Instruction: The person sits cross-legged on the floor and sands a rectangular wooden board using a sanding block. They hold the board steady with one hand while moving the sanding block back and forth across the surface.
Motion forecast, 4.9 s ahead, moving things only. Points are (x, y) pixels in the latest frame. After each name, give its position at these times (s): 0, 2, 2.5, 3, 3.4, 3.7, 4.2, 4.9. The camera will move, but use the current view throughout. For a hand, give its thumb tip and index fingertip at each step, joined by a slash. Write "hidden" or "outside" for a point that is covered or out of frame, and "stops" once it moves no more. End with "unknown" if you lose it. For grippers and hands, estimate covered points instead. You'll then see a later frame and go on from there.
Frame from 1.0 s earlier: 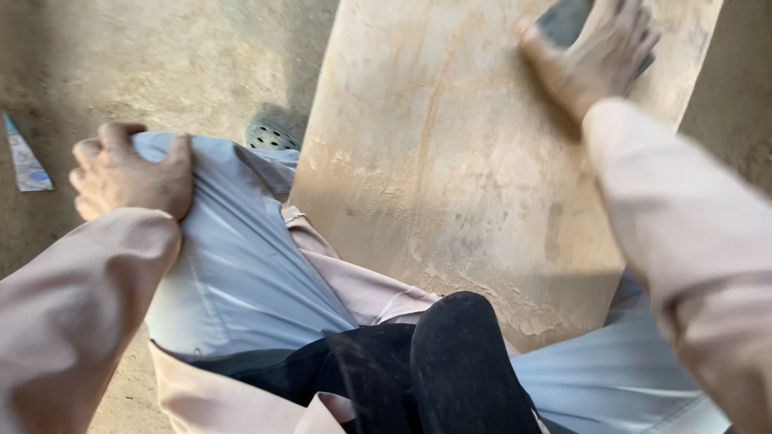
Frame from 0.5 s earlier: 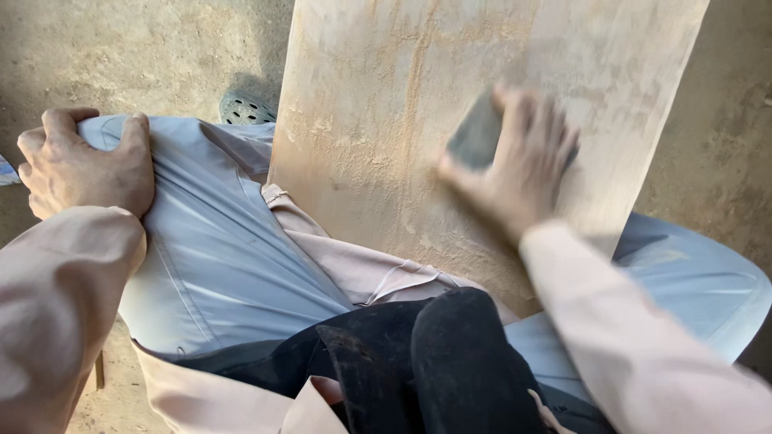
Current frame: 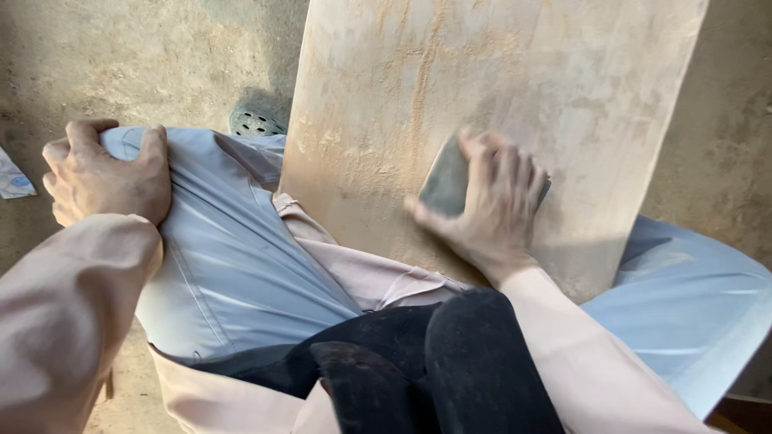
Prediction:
dark grey sanding block: (480, 183) (480, 172) (475, 142) (526, 93) (577, 45) (558, 118) (627, 12) (506, 100)
left hand: (159, 139)/(108, 134) (162, 142)/(115, 137) (153, 148)/(102, 141) (149, 150)/(96, 141) (154, 144)/(103, 140) (151, 148)/(95, 142) (162, 149)/(109, 144) (143, 150)/(90, 149)
right hand: (423, 179)/(483, 107) (421, 198)/(465, 124) (420, 164)/(465, 91) unknown

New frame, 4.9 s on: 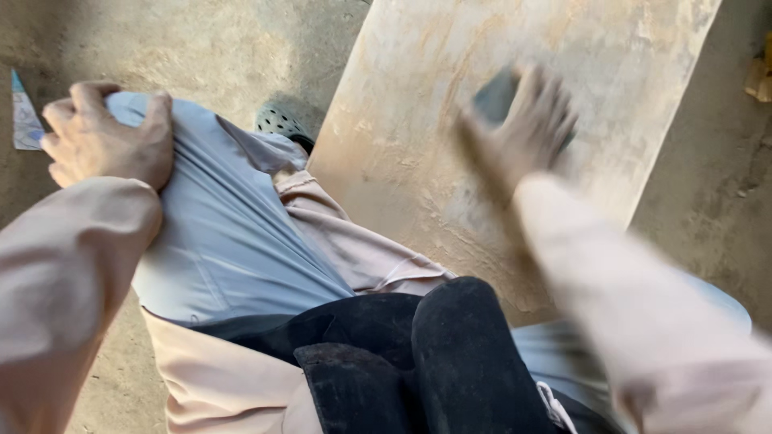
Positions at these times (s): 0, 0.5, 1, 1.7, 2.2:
dark grey sanding block: (519, 108) (474, 127) (531, 175) (554, 95) (558, 102)
rectangular wooden board: (507, 133) (507, 133) (507, 133) (517, 103) (521, 133)
left hand: (163, 102)/(109, 92) (171, 114)/(119, 112) (183, 110)/(131, 103) (327, 165)/(290, 157) (344, 188)/(299, 152)
right hand: (459, 108)/(525, 61) (415, 138)/(467, 94) (467, 181)/(525, 138) (499, 84)/(575, 43) (488, 94)/(571, 51)

